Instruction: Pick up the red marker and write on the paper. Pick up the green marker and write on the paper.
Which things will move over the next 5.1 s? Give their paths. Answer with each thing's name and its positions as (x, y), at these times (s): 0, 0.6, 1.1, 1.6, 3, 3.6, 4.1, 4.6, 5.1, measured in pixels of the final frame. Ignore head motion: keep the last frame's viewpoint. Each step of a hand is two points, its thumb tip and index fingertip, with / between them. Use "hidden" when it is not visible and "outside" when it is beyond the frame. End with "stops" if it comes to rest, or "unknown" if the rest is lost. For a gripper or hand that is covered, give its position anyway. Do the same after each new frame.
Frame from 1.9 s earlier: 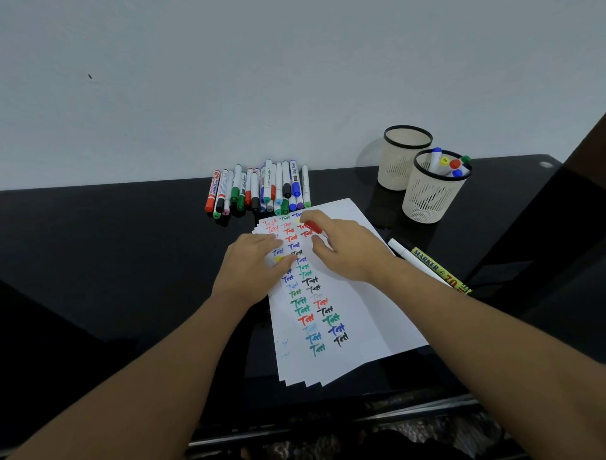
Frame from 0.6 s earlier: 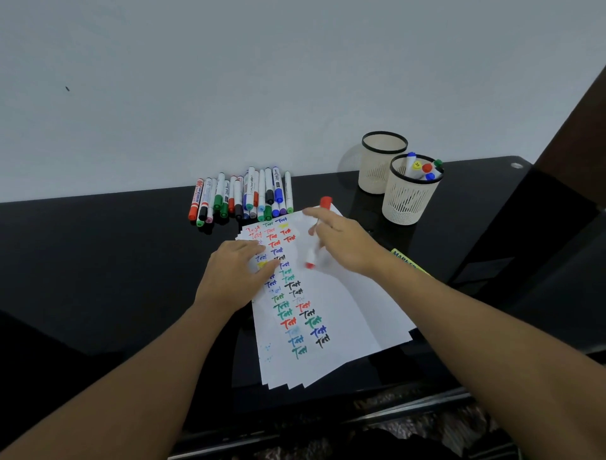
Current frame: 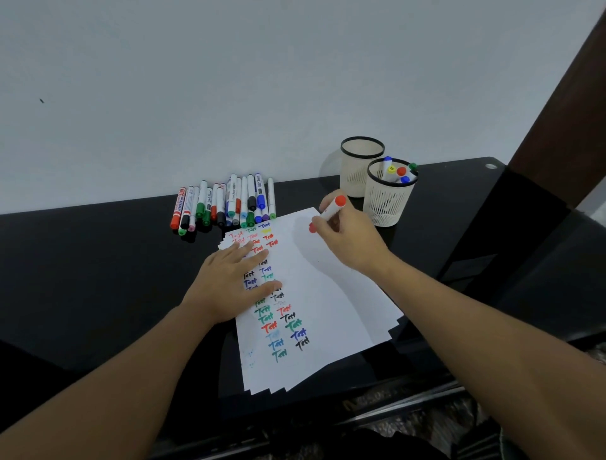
red-capped white marker: (328, 214) (399, 139) (385, 162) (381, 170) stops
white marker with green end: (272, 198) (272, 198) (272, 198) (272, 198) (275, 211) (307, 240) (301, 246) (292, 245) (307, 230)
left hand: (275, 282)/(265, 247) (276, 282)/(264, 249) (277, 281)/(263, 248) (272, 274)/(251, 243) (265, 269)/(247, 249) (257, 262)/(246, 239) (251, 263)/(251, 248) (243, 260)/(236, 242) (243, 261)/(240, 247)
right hand: (314, 217)/(321, 211) (394, 131)/(400, 138) (372, 158)/(382, 156) (325, 188)/(322, 186) (295, 222)/(280, 207) (277, 246)/(269, 228) (262, 252)/(260, 243) (292, 233)/(274, 226) (287, 229)/(283, 233)

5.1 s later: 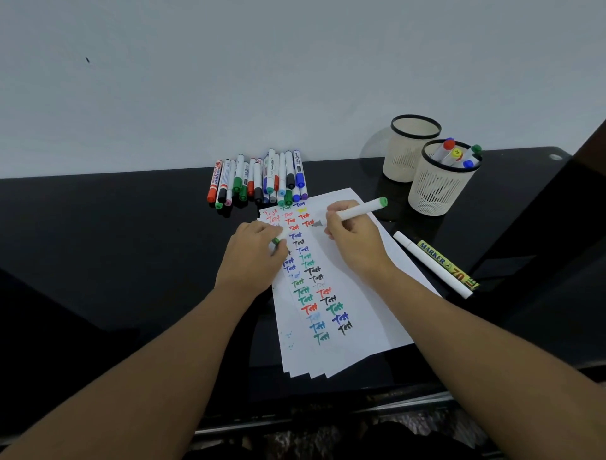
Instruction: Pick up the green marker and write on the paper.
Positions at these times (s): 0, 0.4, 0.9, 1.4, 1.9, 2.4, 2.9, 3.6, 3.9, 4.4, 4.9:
white marker with green end: (352, 212) (346, 214) (340, 216) (344, 216) (345, 216) (349, 214) (350, 213) (339, 216) (342, 202) (333, 229) (329, 233)
right hand: (331, 211)/(325, 214) (320, 216)/(321, 221) (316, 221)/(316, 222) (319, 219)/(321, 224) (321, 219)/(323, 222) (325, 218)/(327, 223) (327, 215)/(329, 221) (341, 235)/(336, 187) (335, 209)/(335, 187) (327, 232)/(321, 222) (326, 236)/(317, 226)

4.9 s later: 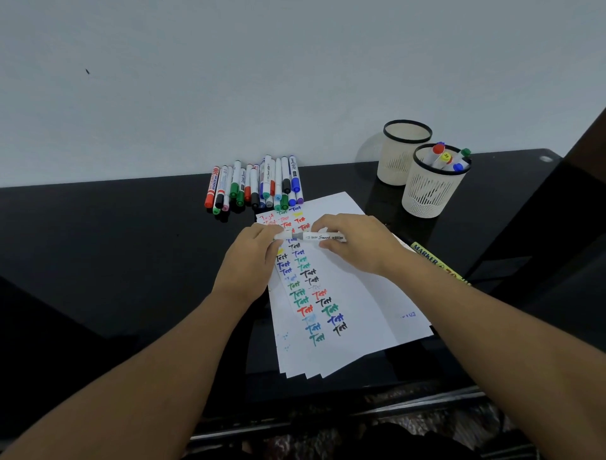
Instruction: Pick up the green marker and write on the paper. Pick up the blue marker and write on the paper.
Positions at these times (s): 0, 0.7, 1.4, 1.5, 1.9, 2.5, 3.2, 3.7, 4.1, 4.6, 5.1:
white marker with green end: (324, 236) (331, 232) (336, 207) (338, 225) (386, 166) (458, 113) (431, 141) (423, 149) stops
blue whiteboard marker: (294, 175) (294, 175) (294, 175) (294, 175) (294, 175) (294, 175) (294, 175) (294, 175) (294, 175) (294, 172) (307, 176)
blue marker cap: (295, 185) (295, 185) (295, 185) (295, 185) (295, 185) (295, 185) (295, 185) (295, 185) (295, 185) (296, 183) (313, 180)
left hand: (276, 240)/(278, 227) (293, 252)/(277, 226) (295, 253)/(280, 238) (295, 254)/(279, 239) (295, 255)/(278, 241) (294, 256)/(278, 239) (295, 256)/(280, 239) (296, 255)/(279, 237) (295, 253)/(277, 236) stops
right hand: (320, 239)/(312, 230) (313, 230)/(291, 209) (339, 214)/(317, 210) (344, 212)/(328, 194) (375, 171)/(381, 200) (442, 122)/(452, 125) (422, 133)/(429, 148) (430, 127)/(431, 128) (327, 208)/(322, 196) (292, 199)/(285, 180) (313, 182)/(307, 177)

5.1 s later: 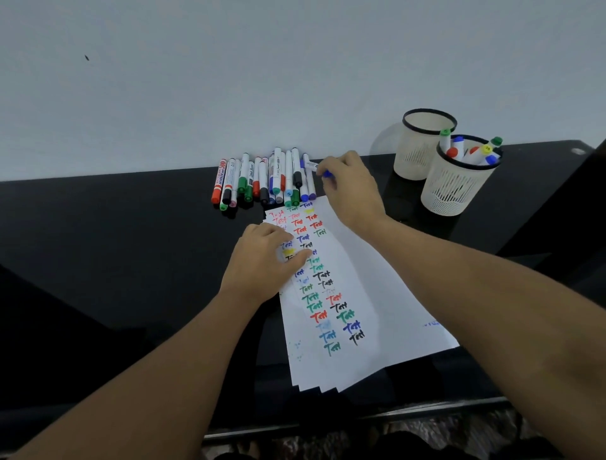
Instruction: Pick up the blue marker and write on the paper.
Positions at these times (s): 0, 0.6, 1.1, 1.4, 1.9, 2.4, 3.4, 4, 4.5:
blue whiteboard marker: (320, 170) (358, 176) (345, 237) (343, 239) (342, 219) (354, 210) (353, 228) stops
blue marker cap: (327, 175) (350, 172) (319, 234) (315, 238) (296, 236) (292, 238) stops
left hand: (306, 250)/(289, 234) (307, 251)/(289, 236) (303, 247)/(289, 217) (303, 249)/(300, 227) (288, 245)/(282, 235) (297, 242)/(294, 219) (309, 249)/(297, 217) stops
right hand: (327, 176)/(321, 171) (351, 177)/(346, 165) (325, 232)/(316, 217) (313, 240)/(311, 222) (347, 220)/(329, 223) (339, 203)/(335, 210) (330, 229)/(333, 228) (332, 228)/(342, 247) (335, 227)/(341, 241)

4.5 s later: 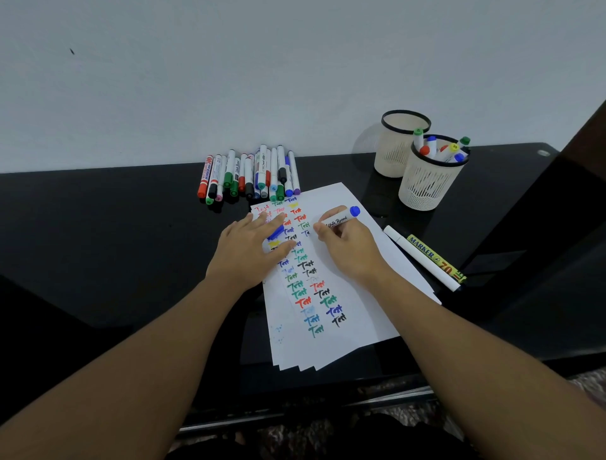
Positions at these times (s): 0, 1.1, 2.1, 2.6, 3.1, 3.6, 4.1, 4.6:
blue whiteboard marker: (336, 219) (336, 218) (334, 209) (317, 213) (312, 223) (309, 230) (321, 224) (334, 220)
blue marker cap: (276, 232) (275, 233) (273, 231) (270, 223) (275, 224) (282, 228) (298, 217) hidden
left hand: (292, 240)/(279, 211) (292, 241)/(279, 211) (273, 234)/(271, 224) (267, 227)/(266, 217) (271, 228)/(271, 217) (279, 232)/(275, 203) (285, 239)/(272, 209) (286, 242)/(275, 228)
right hand: (316, 220)/(322, 233) (319, 220)/(324, 234) (329, 232)/(335, 183) (317, 220)/(315, 208) (319, 223)/(307, 211) (300, 232)/(288, 205) (311, 224)/(288, 199) (326, 219)/(302, 202)

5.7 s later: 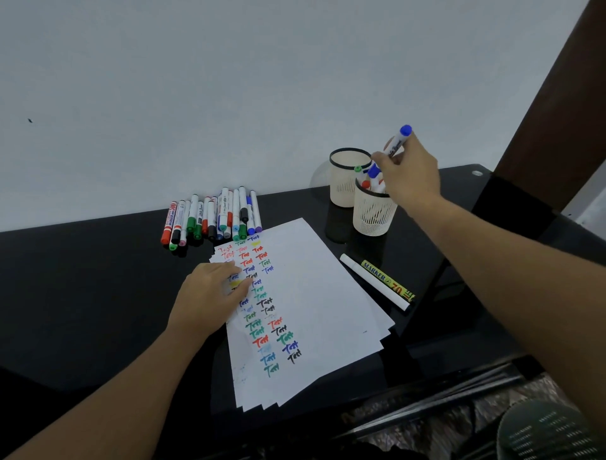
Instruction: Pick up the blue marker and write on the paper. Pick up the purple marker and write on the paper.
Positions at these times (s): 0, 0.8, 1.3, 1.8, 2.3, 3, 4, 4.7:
blue whiteboard marker: (391, 150) (373, 175) (370, 177) stops
white marker with purple end: (256, 211) (256, 211) (256, 211) (256, 211) (260, 216) (278, 221) (295, 262) (293, 265)
left hand: (246, 282)/(236, 269) (247, 282)/(237, 267) (247, 282)/(235, 267) (247, 279)/(233, 266) (246, 278)/(234, 266) (247, 278)/(234, 267) (245, 276)/(242, 256) (243, 276)/(237, 252)
right hand: (378, 151)/(389, 150) (372, 174)/(377, 175) (340, 180)/(342, 190) (267, 246)/(259, 226) (261, 230)/(267, 224) (282, 221)/(281, 212) (258, 266)/(251, 255) (296, 250)/(274, 240)

